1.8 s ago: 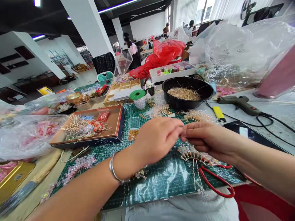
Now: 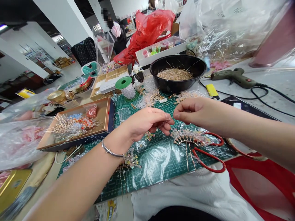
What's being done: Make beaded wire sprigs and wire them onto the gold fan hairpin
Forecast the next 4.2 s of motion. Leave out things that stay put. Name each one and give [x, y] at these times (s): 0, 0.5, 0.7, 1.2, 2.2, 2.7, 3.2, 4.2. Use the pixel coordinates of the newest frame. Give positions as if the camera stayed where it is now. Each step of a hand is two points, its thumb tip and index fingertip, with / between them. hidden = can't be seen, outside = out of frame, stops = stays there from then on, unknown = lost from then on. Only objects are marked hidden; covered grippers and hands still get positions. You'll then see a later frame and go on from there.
thin gold wire with clear beads: [173, 117] [173, 118] [172, 118] [172, 119] [175, 108] [169, 103] [170, 100] [174, 109]
short strand of clear crystal beads: [167, 122] [168, 125] [167, 124] [167, 124] [167, 108] hidden hidden [170, 113]
left hand: [172, 117]/[172, 126] [174, 122]/[171, 125] [171, 121]/[171, 126] [171, 120]/[172, 128] [169, 106]/[171, 110] [170, 101]/[173, 103] [169, 105]/[175, 106] [174, 108]/[172, 108]
right hand: [173, 117]/[177, 122] [173, 116]/[178, 123] [174, 116]/[178, 123] [174, 117]/[177, 123] [176, 108]/[181, 113] [167, 105]/[174, 112] [165, 100]/[162, 102] [174, 107]/[184, 109]

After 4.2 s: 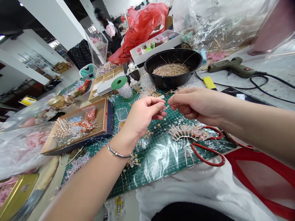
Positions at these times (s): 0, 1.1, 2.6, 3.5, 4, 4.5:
short strand of clear crystal beads: [165, 109] [166, 112] [162, 117] [163, 115] [162, 113] hidden
left hand: [167, 104]/[166, 104] [173, 108]/[170, 113] [169, 110]/[170, 115] [170, 108]/[171, 115] [168, 106]/[168, 110] [166, 101]/[168, 106]
right hand: [168, 103]/[177, 105] [168, 101]/[174, 107] [169, 105]/[172, 110] [169, 107]/[171, 111] [168, 107]/[174, 109] [161, 102]/[172, 108]

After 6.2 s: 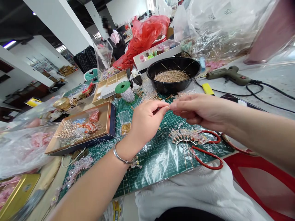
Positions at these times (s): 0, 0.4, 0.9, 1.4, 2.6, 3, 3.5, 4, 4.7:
thin gold wire with clear beads: [170, 107] [170, 106] [173, 107] [170, 107] [170, 105] [173, 107] [180, 104] [190, 141] outside
short strand of clear crystal beads: hidden hidden hidden hidden [163, 101] hidden hidden hidden [158, 114]
left hand: [167, 108]/[170, 109] [165, 108]/[168, 109] [170, 112]/[171, 109] [169, 109]/[170, 110] [164, 104]/[163, 105] [173, 108]/[175, 110] [173, 108]/[171, 110] [180, 118]/[181, 117] outside

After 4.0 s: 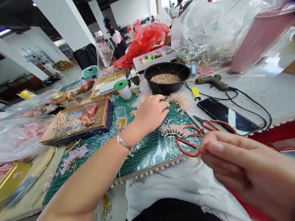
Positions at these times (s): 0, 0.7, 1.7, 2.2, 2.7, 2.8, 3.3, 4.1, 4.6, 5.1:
thin gold wire with clear beads: [171, 127] [181, 188] [175, 202] [176, 205] [168, 184] [169, 173] [182, 150] [173, 152] [174, 155] [165, 191]
small pale yellow bead: hidden hidden hidden hidden hidden hidden hidden hidden [139, 119] [156, 189]
left hand: [168, 112]/[169, 112] [177, 190]/[177, 193] [174, 194]/[168, 188] [179, 207]/[174, 200] [164, 182]/[168, 186] [165, 174]/[168, 178] [146, 151]/[150, 151] [142, 128]/[143, 132] [140, 123]/[141, 127] [156, 190]/[155, 188]

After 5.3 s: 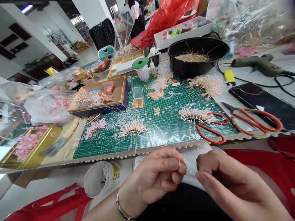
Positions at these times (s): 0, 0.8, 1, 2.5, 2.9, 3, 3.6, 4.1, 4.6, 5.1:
thin gold wire with clear beads: [192, 173] [189, 170] [184, 166] [180, 169] [176, 176] [177, 181] [174, 188] [176, 181] [181, 172] [189, 173]
small pale yellow bead: [179, 163] [181, 166] [183, 166] hidden hidden hidden hidden hidden [190, 174] [200, 176]
left hand: [180, 164]/[179, 163] [183, 166]/[183, 165] [182, 161]/[185, 164] [184, 176]/[185, 176] [175, 177]/[178, 173] [175, 183]/[179, 176] [174, 186]/[179, 181] [179, 186]/[184, 179] [184, 186]/[178, 157] [189, 184]/[181, 168]
right hand: [193, 169]/[207, 189] [189, 166]/[201, 186] [186, 162]/[191, 178] unknown

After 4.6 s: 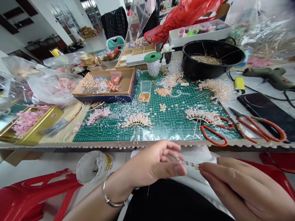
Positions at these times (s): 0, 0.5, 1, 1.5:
thin gold wire with clear beads: [188, 163] [197, 165] [192, 165] [190, 170]
small pale yellow bead: [197, 166] [205, 170] [201, 171] [197, 173]
left hand: [194, 175]/[184, 151] [202, 173]/[189, 160] [199, 174]/[185, 156] [192, 172]/[186, 162]
right hand: [208, 174]/[201, 172] [216, 180]/[205, 172] [212, 182]/[201, 172] [208, 180]/[203, 181]

